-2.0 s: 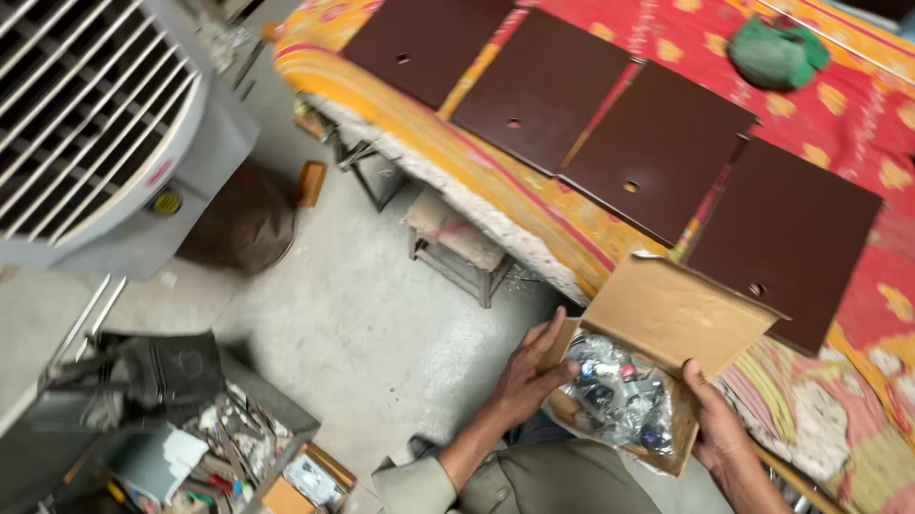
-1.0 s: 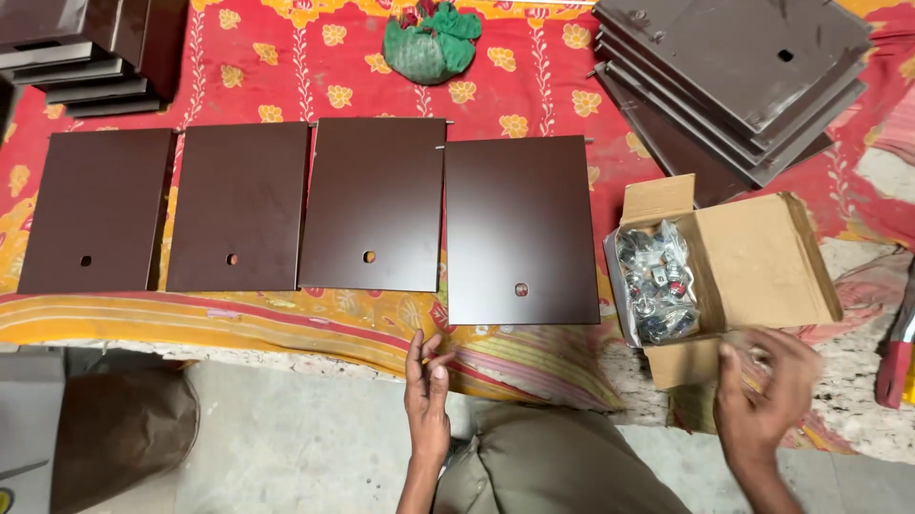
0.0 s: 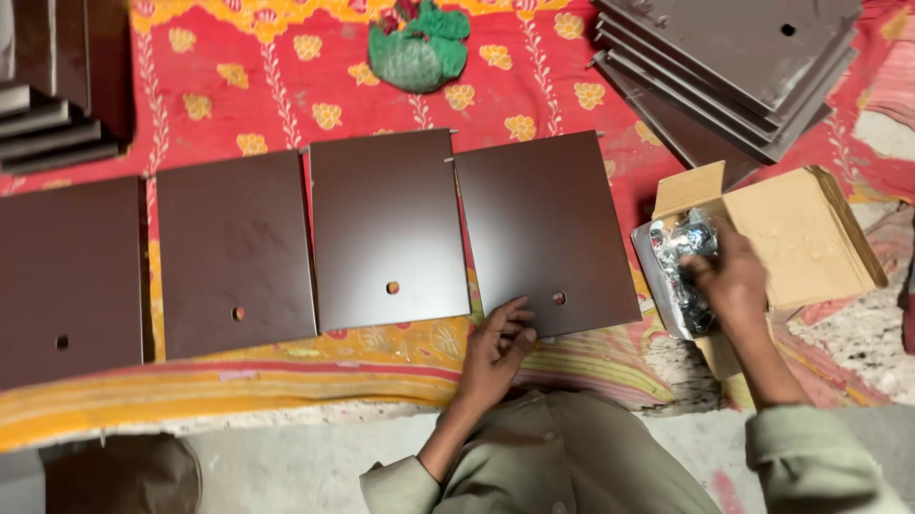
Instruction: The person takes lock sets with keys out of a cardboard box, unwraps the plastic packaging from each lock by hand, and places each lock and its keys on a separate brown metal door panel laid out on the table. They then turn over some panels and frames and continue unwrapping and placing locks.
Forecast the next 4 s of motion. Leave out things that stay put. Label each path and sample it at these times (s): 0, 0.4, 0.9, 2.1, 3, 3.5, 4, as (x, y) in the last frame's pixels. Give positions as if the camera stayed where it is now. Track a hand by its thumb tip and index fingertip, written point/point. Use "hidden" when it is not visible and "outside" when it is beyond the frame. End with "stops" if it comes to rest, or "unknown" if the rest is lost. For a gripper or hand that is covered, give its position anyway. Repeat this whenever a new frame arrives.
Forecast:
silver cam lock: hidden hidden (567, 279) (557, 287) (569, 305) (573, 316) (565, 312)
clear plastic lock wrapper: hidden hidden (568, 280) (555, 288) (570, 298) (574, 311) (565, 307)
left hand: (531, 333)/(521, 298) (524, 328)/(520, 292) (566, 288)/(561, 272) (547, 295)/(546, 286) (575, 321)/(569, 307) (569, 314)/(571, 309) (567, 319)/(564, 309)
right hand: (682, 258)/(716, 221) (683, 261)/(703, 244) (576, 296)/(564, 277) (581, 302)/(578, 289) (566, 304)/(569, 312) (570, 323)/(566, 329) (569, 310)/(572, 320)

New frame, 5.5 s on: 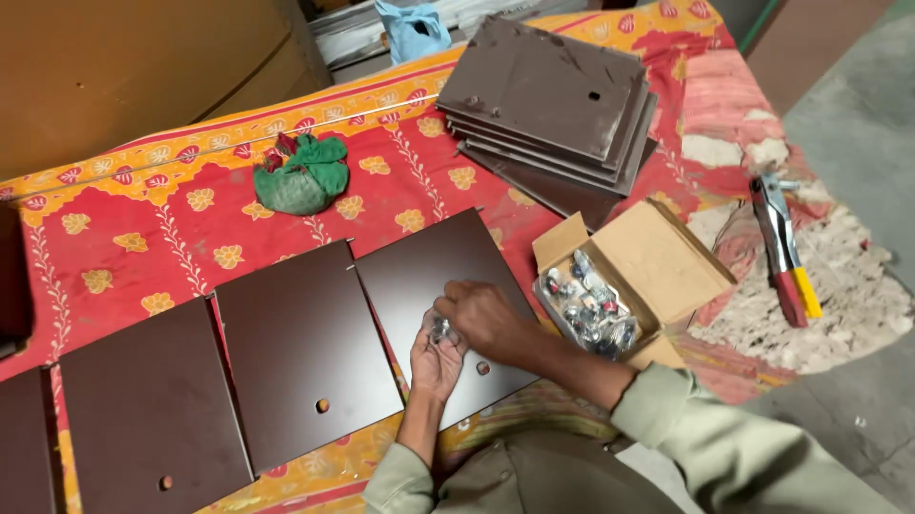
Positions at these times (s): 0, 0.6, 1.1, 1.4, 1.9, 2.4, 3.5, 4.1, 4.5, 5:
silver cam lock: (442, 330) (459, 309) stops
silver cam lock: hidden hidden hidden (569, 285) (508, 332) (529, 333) (522, 379) (513, 367) (505, 386) (355, 348)
keys with blue and black heads: hidden hidden hidden hidden (533, 342) (527, 357) hidden hidden hidden (359, 356)
clear plastic lock wrapper: (443, 327) (709, 269) (718, 251) (725, 238) stops
clear plastic lock wrapper: hidden hidden hidden (568, 289) (526, 332) (529, 346) (524, 378) (516, 365) (510, 385) (355, 346)
left hand: (432, 318)/(441, 309) (507, 321)/(507, 295) (560, 292)/(564, 286) (590, 299)/(576, 286) (517, 340)/(514, 320) (501, 348)/(506, 336) (513, 371)/(518, 371) (495, 372)/(488, 374) (491, 377)/(495, 365) (334, 345)/(334, 335)
right hand: (455, 326)/(454, 314) (750, 260)/(738, 257) (746, 294)/(768, 273) (721, 299)/(716, 294) (544, 335)/(538, 340) (543, 344)/(542, 347) (523, 382)/(526, 380) (539, 372)/(543, 368) (516, 378)/(514, 374) (367, 335)/(366, 336)

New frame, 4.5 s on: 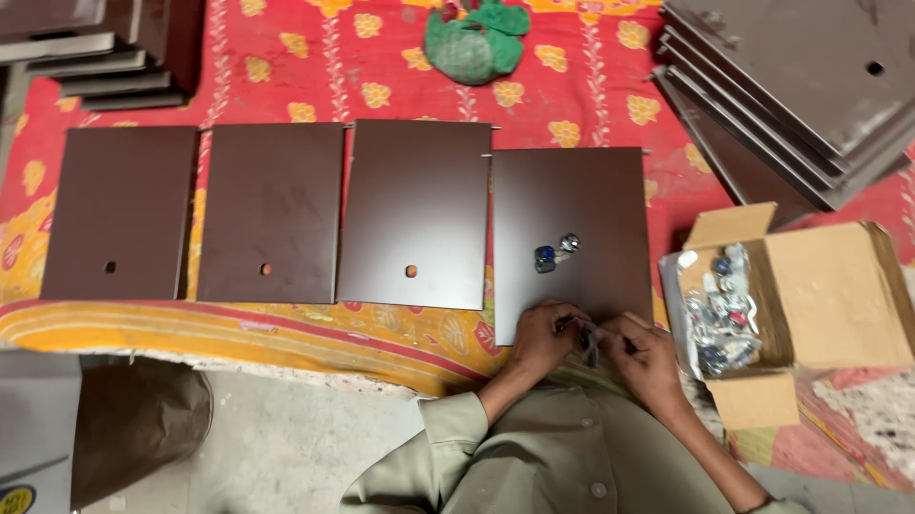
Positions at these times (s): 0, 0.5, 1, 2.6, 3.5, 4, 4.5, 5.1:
silver cam lock: (586, 337) (457, 236) (424, 229) (419, 213) stops
silver cam lock: hidden hidden hidden hidden (749, 274) (558, 331) (441, 297) (424, 310)
keys with blue and black heads: hidden (460, 244) (423, 243) (401, 218) (392, 209) stops
clear plastic lock wrapper: (586, 338) (455, 234) (430, 219) hidden outside hidden hidden hidden
clear plastic lock wrapper: hidden hidden hidden hidden (732, 269) (552, 327) (456, 294) (439, 307)
left hand: (574, 322)/(584, 313) (440, 224)/(446, 214) (407, 201)/(433, 206) (415, 226)/(411, 198) (670, 326)/(684, 307) (557, 328)/(561, 319) (429, 289)/(428, 267) (426, 297)/(432, 303)
right hand: (605, 334)/(604, 330) (474, 228)/(471, 229) (423, 203)/(423, 203) unknown

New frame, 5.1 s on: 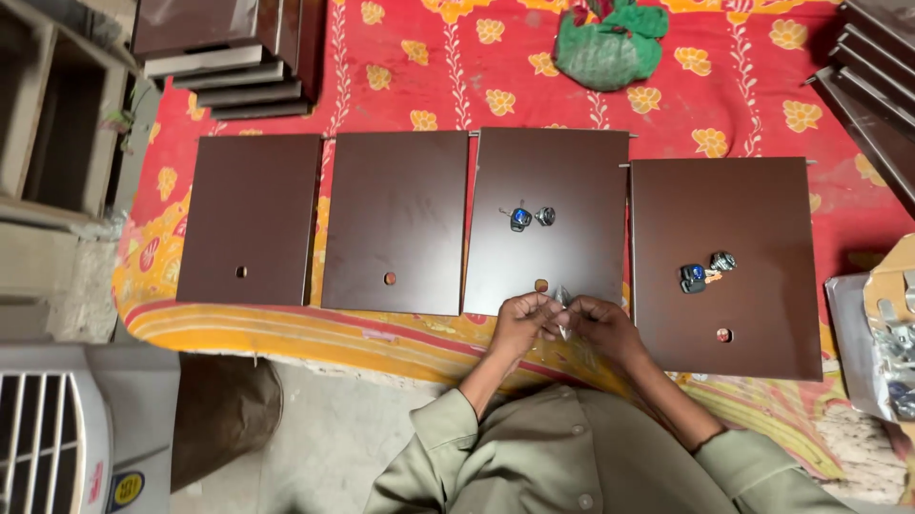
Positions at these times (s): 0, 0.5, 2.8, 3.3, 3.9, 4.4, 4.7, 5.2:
silver cam lock: (559, 317) (561, 314) (407, 208) stops
silver cam lock: hidden hidden hidden hidden outside (559, 296) (534, 277) (543, 275)
clear plastic lock wrapper: (559, 314) (557, 307) outside outside hidden hidden hidden hidden
clear plastic lock wrapper: hidden hidden hidden hidden outside (558, 296) (537, 281) (551, 280)
left hand: (557, 304)/(560, 310) (541, 313)/(533, 316) unknown
right hand: (559, 319)/(568, 328) (575, 308)/(585, 313) outside outside outside (567, 303)/(552, 275) (549, 287)/(546, 286) (562, 298)/(557, 299)

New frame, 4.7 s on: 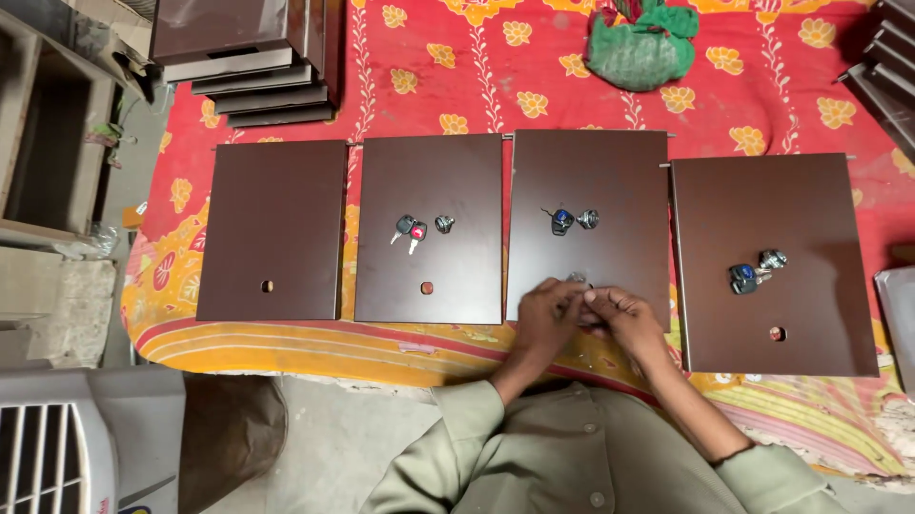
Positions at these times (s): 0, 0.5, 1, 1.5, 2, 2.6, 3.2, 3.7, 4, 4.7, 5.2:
silver cam lock: (579, 286) (585, 283) (582, 281) (582, 284) (586, 285) (582, 291) (584, 301) (543, 304) (400, 249) (258, 232) (264, 217)
clear plastic lock wrapper: (582, 290) (594, 289) (587, 286) (591, 288) (601, 290) (588, 300) (589, 300) (543, 294) (399, 257) (251, 212) (649, 366)
left hand: (582, 294)/(583, 287) (589, 310)/(593, 300) (596, 309)/(591, 298) (587, 308)/(585, 297) (602, 312)/(602, 300) (588, 302)/(589, 305) (569, 301)/(570, 294) (515, 298)/(530, 281) (396, 267)/(390, 244) (304, 239)/(246, 207) (294, 222)/(263, 200)
right hand: (594, 295)/(588, 294) (603, 305)/(597, 307) (592, 289)/(593, 305) (597, 299)/(598, 306) (612, 302)/(608, 298) (592, 314)/(596, 309) (614, 305)/(615, 307) (564, 269)/(540, 272) (408, 256)/(395, 235) (253, 191)/(241, 187) (666, 368)/(659, 360)

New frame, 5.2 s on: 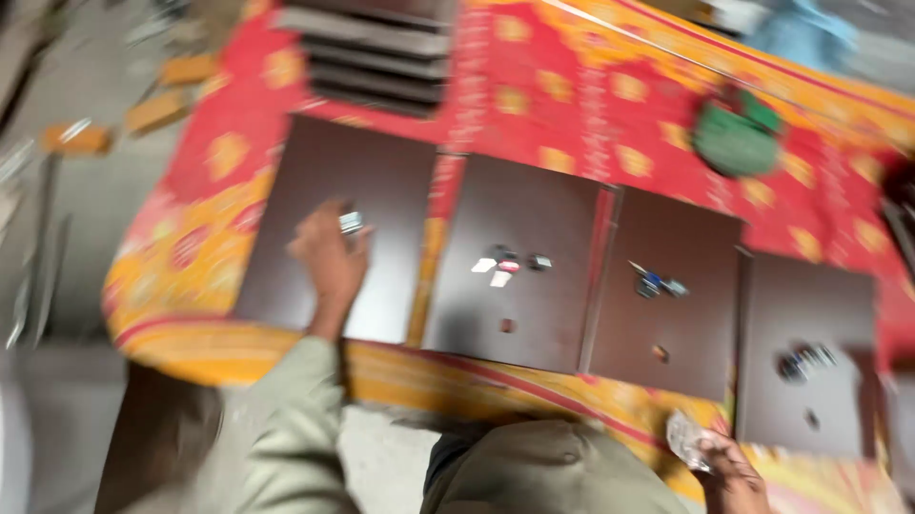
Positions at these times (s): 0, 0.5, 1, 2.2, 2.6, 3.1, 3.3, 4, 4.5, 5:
silver cam lock: (819, 356) (819, 356) (819, 356) (827, 479) (794, 437) (856, 430) (853, 425) (848, 429) (848, 435) (831, 428)
silver cam lock: (350, 221) (379, 230) stops
keys with blue and red heads: (793, 366) (793, 366) (793, 366) (715, 350) (729, 365) stops
clear plastic lock wrapper: (688, 440) outside hidden hidden hidden hidden hidden hidden hidden hidden
left hand: (368, 230)/(341, 198) (455, 321)/(395, 298) (724, 433)/(721, 390) (744, 372)/(760, 355) (815, 456)/(817, 435) (832, 421)/(828, 414) (830, 408)/(813, 414) (830, 421)/(823, 416) (839, 430)/(817, 416) (837, 437)/(827, 422)
right hand: (707, 445)/(697, 435) outside outside (848, 486)/(824, 460) (801, 447)/(795, 428) (877, 446)/(893, 429) (875, 444)/(887, 424) (864, 445)/(873, 427) (863, 450)/(869, 434) (839, 444)/(841, 424)

